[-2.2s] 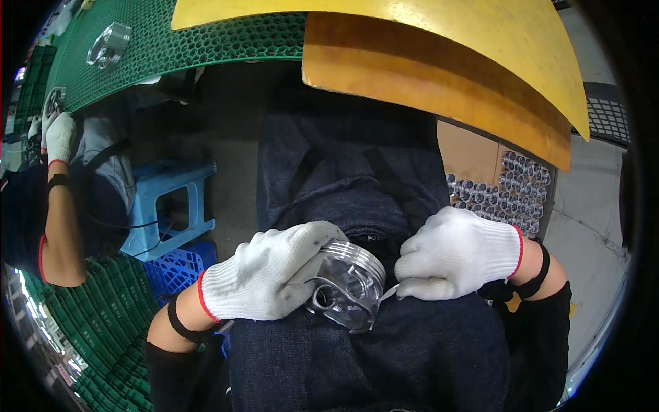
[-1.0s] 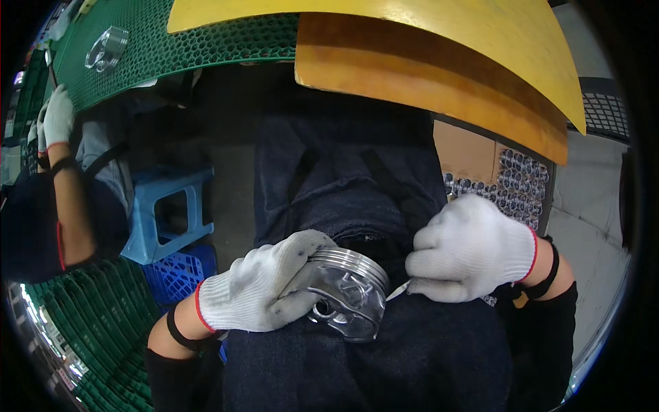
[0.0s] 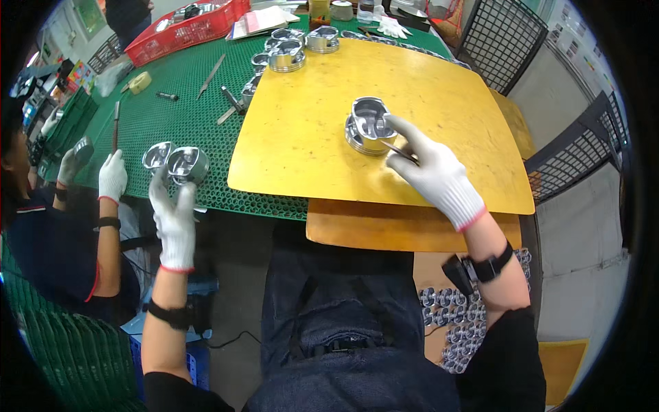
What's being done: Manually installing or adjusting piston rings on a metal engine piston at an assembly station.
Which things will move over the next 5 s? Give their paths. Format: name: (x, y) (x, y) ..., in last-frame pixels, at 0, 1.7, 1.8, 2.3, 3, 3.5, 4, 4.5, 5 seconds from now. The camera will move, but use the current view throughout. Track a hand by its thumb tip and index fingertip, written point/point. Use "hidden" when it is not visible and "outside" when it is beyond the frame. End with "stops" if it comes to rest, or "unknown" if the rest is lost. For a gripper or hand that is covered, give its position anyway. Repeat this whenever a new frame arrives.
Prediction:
shiny metal piston: (186, 165) (179, 146) stops
shiny metal piston: (371, 126) (323, 324) (325, 330) (337, 358) (327, 342) (143, 190) (144, 161) stops
thin metal scraper tool: (402, 153) hidden hidden (343, 336) (384, 339) (429, 320) (510, 268) (429, 162) (440, 162)
left hand: (186, 187)/(163, 168) (318, 343)/(314, 293) (320, 335)/(320, 294) (307, 360)/(325, 328) (305, 340)/(309, 310) (141, 183)/(141, 180) (202, 194)/(198, 175) (214, 174)/(195, 153) (218, 168)/(201, 150)
right hand: (394, 161)/(393, 142) (344, 343)/(314, 287) (344, 336)/(318, 296) (358, 329)/(376, 317) (386, 336)/(380, 334) unknown

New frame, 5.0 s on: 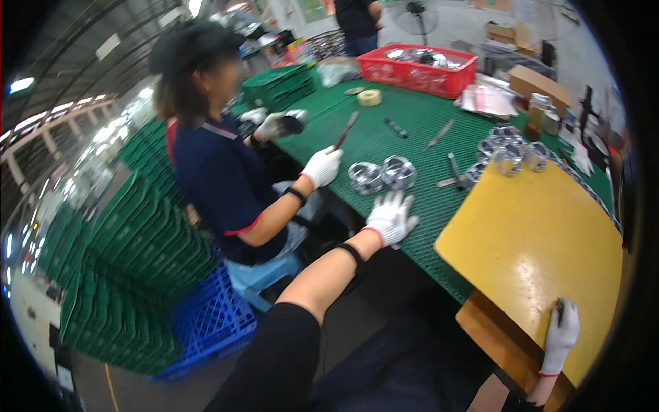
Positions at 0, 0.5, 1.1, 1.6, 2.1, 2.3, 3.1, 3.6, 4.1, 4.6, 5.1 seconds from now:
shiny metal piston: (509, 160) (509, 160) (509, 160) (509, 160) (513, 170) (523, 188) (546, 312) (501, 336) outside outside (384, 403)
shiny metal piston: (509, 141) (509, 141) (509, 141) (509, 143) (508, 145) (510, 160) (543, 266) (538, 266) hidden hidden hidden
shiny metal piston: (536, 157) (536, 157) (536, 157) hidden hidden hidden (573, 267) (565, 276) hidden hidden hidden
thin metal scraper tool: (559, 311) (561, 311) (621, 185) hidden hidden hidden hidden hidden (437, 400) outside hidden
left hand: (413, 220)/(407, 196) (416, 218)/(409, 196) (418, 219)/(416, 199) (419, 220)/(415, 201) (418, 222)/(415, 202) (420, 220)/(418, 202) (405, 226)/(403, 209) (436, 341)/(441, 321) (387, 395)/(412, 385) (378, 397)/(405, 384) (383, 384)/(415, 364)
right hand: (557, 310)/(560, 301) (561, 309)/(563, 301) (614, 198)/(615, 193) (520, 151)/(525, 136) (526, 158)/(523, 148) (532, 176)/(528, 163) (563, 289)/(564, 272) (502, 367)/(502, 354) (446, 402)/(457, 396) outside/(447, 411) outside/(431, 395)

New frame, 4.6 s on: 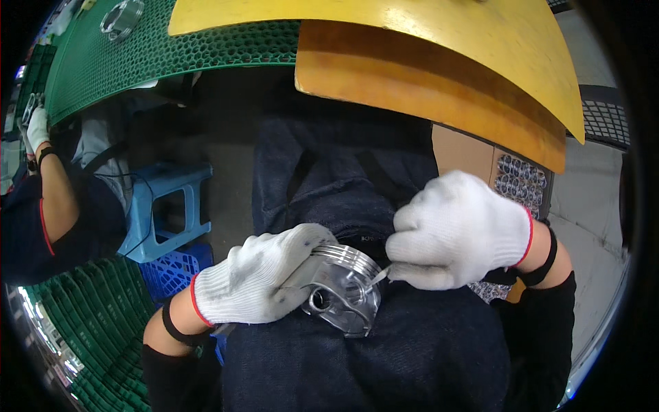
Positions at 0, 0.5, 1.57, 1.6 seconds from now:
shiny metal piston: (343, 288) (327, 271) (338, 293) (339, 293)
thin metal scraper tool: (379, 277) hidden (388, 288) (389, 288)
left hand: (303, 285)/(324, 240) (290, 266)/(307, 206) (305, 297)/(321, 244) (306, 298)/(320, 244)
right hand: (397, 271)/(422, 249) (388, 286)/(374, 242) (403, 281)/(427, 260) (403, 285)/(426, 265)

